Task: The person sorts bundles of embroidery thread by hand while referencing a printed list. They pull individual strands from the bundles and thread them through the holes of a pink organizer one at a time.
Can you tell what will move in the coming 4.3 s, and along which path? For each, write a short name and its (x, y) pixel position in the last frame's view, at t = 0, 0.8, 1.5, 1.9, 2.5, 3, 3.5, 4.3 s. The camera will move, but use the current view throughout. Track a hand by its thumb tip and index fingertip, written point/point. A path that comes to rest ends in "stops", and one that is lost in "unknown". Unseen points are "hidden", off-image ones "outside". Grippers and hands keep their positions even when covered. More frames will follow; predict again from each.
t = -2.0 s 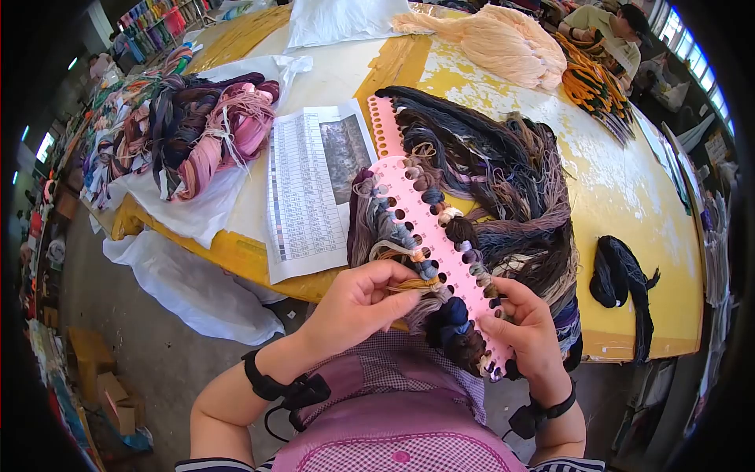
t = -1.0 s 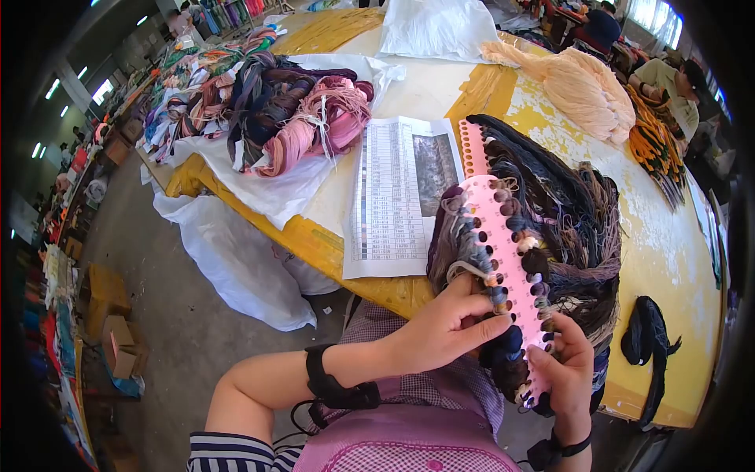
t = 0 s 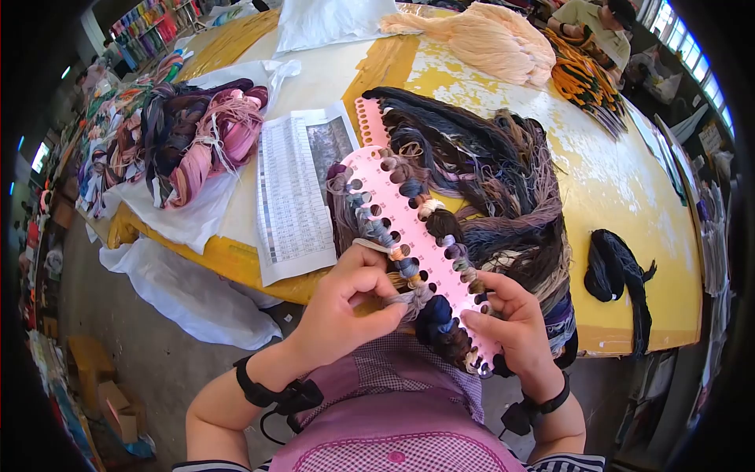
pink organizer fully loaded with threads: (427, 248) (445, 227) (448, 223) (447, 225) (441, 237) (435, 239) (445, 216) (438, 232)
left hand: (401, 311)/(392, 303) (428, 304)/(425, 282) (441, 318)/(436, 294) (440, 311)/(421, 291) (396, 281)/(411, 277) (410, 297)/(406, 269) (427, 309)/(434, 290) (435, 309)/(430, 310)
right hand: (468, 317)/(468, 275) (492, 320)/(494, 269) (453, 363)/(488, 281) (462, 351)/(485, 265) (478, 341)/(469, 272) (480, 334)/(475, 271) (467, 331)/(480, 259) (472, 335)/(478, 278)

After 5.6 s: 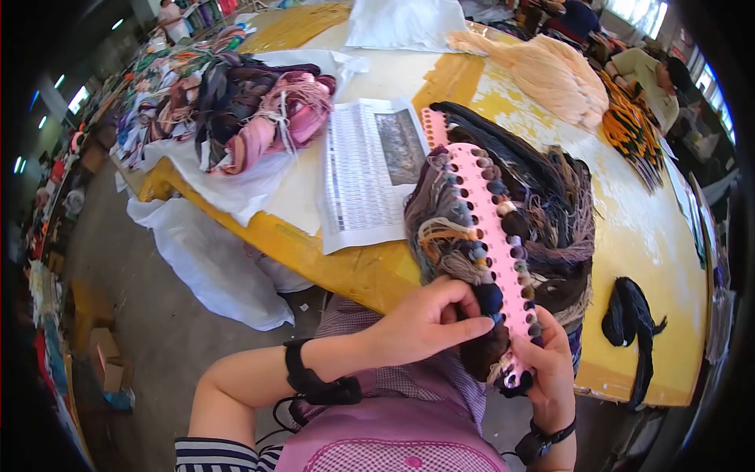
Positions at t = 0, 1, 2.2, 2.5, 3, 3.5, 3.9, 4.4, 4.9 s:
pink organizer fully loaded with threads: (497, 250) (519, 257) (698, 109) (572, 135) (495, 203) (488, 199) (503, 188) (508, 194) (497, 197)
printed paper color list: (370, 172) (371, 171) (391, 221) (381, 220) (371, 214) stops
left hand: (480, 326)/(473, 322) (366, 248)/(372, 208) (383, 299)/(396, 255) (383, 298)/(392, 254) (451, 273)/(461, 262) (468, 271)/(467, 263) (464, 277)/(472, 268) (467, 280)/(462, 270) (470, 283)/(465, 271)
right hand: (514, 337)/(516, 303) (530, 333)/(529, 305) unknown

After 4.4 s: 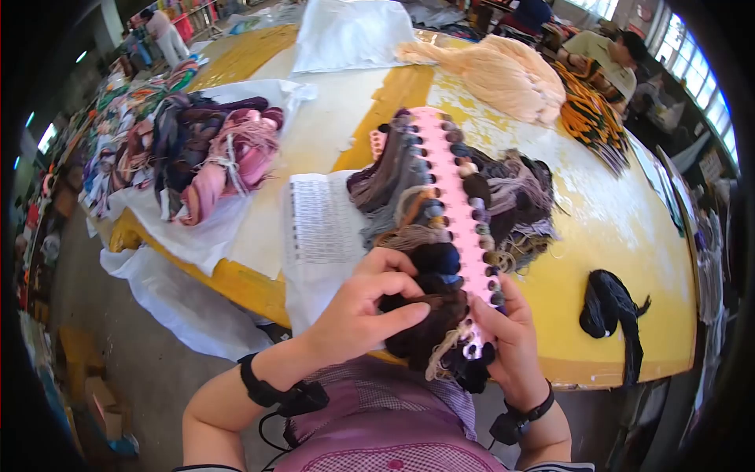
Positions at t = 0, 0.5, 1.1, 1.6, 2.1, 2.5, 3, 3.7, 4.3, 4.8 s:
pink organizer fully loaded with threads: (458, 222) (447, 225) (466, 238) (457, 226) (454, 221) (444, 219) (433, 223) (437, 216) (442, 228) (443, 228)
left hand: (423, 315)/(418, 305) (427, 316)/(423, 303) (435, 324)/(446, 304) (431, 306)/(428, 290) (439, 321)/(436, 308) (438, 322)/(426, 319) (406, 294)/(411, 286) (440, 327)/(436, 324) (424, 329)/(432, 320) (421, 319)/(426, 321)
right hand: (475, 301)/(478, 272) (473, 302)/(476, 277) (480, 321)/(499, 285) (476, 320)/(478, 289) (473, 315)/(477, 284) (467, 322)/(471, 288) (467, 303)/(461, 280) (465, 313)/(464, 281) (476, 302)/(462, 274) unknown

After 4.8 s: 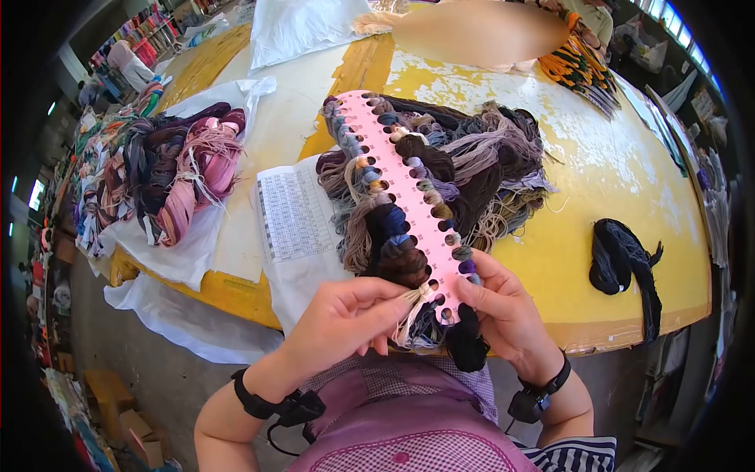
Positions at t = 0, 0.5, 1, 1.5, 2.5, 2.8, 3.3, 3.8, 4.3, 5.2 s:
pink organizer fully loaded with threads: (410, 201) (407, 205) (403, 198) (410, 196) (396, 190) (397, 191) (396, 190) (389, 193) (388, 203) (393, 188)
printed paper color list: (307, 240) (307, 240) (307, 240) (307, 240) (307, 240) (307, 240) (299, 260) (298, 261) (301, 255) (301, 255)
left hand: (400, 306)/(408, 306) (385, 304)/(390, 304) (423, 333)/(420, 311) (409, 337)/(415, 325) (400, 311)/(403, 314) (362, 293)/(354, 282) (332, 295)/(308, 244) (328, 294)/(310, 245) (376, 309)/(385, 299) (398, 311)/(401, 307)

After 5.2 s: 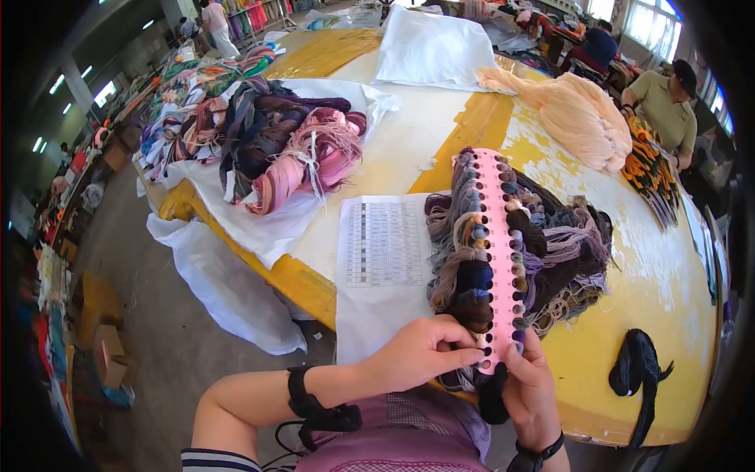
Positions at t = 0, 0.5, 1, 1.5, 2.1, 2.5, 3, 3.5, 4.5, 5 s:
pink organizer fully loaded with threads: (498, 251) (494, 248) (490, 259) (490, 262) (514, 275) (704, 283) (609, 267) stops
pink organizer with threads on one side: hidden hidden hidden hidden hidden (474, 227) (474, 227) (501, 226) (531, 265) (552, 296)
printed paper color list: (389, 277) (389, 277) (389, 277) (389, 277) (389, 277) (389, 277) (405, 278) (398, 278) (386, 274) (379, 272)
left hand: (474, 357)/(473, 354) (473, 357)/(469, 358) (458, 365)/(463, 366) (463, 360)/(465, 361) (458, 345)/(465, 341) (443, 227)/(443, 221) (447, 313)/(458, 284) (412, 333)/(425, 295) unknown
right hand: (508, 344)/(507, 316) (507, 339)/(504, 311) (508, 334)/(500, 310) (512, 334)/(503, 312) (551, 351)/(543, 320) unknown

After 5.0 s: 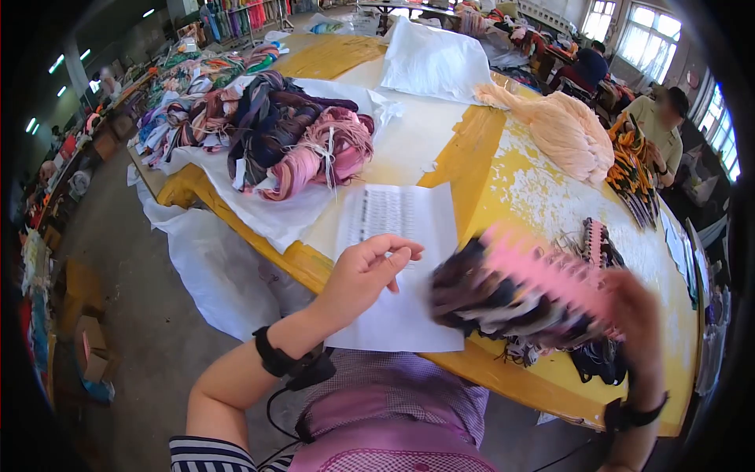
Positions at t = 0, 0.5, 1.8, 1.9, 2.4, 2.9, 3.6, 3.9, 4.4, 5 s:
pink organizer with threads on one side: (546, 274) (496, 314) (483, 321) (483, 318) (486, 315) (481, 308) (481, 306) (475, 310) stops
left hand: (409, 260)/(422, 251) (429, 288)/(433, 293) (399, 267)/(397, 264) (401, 265)/(402, 265) (417, 273)/(419, 283) (416, 283)/(417, 282) (415, 287)/(421, 282) (422, 287)/(429, 283) (414, 291)/(425, 288) (414, 291)/(421, 290)
right hand: (619, 297)/(610, 276) (553, 325)/(544, 309) (518, 357)/(522, 327) (520, 355)/(524, 325) (523, 358)/(529, 327) (518, 352)/(523, 324) (515, 348)/(519, 321) (513, 354)/(517, 326) stops

